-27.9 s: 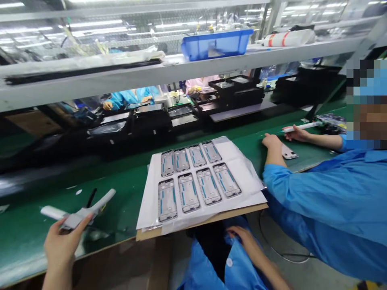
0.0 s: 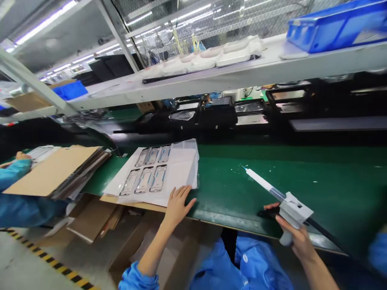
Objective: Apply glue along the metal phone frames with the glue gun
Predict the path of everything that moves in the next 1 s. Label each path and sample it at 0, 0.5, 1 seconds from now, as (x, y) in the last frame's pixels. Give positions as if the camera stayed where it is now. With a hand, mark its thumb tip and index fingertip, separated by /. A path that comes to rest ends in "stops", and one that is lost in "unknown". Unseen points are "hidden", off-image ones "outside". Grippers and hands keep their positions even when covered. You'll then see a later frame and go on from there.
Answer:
gray glue gun with white tube: (292, 211) (305, 221) (282, 216)
left hand: (190, 198)/(190, 188) (197, 192)/(196, 187) (198, 189)/(197, 184)
right hand: (275, 216)/(269, 209) (292, 228)/(279, 218) (270, 226)/(261, 217)

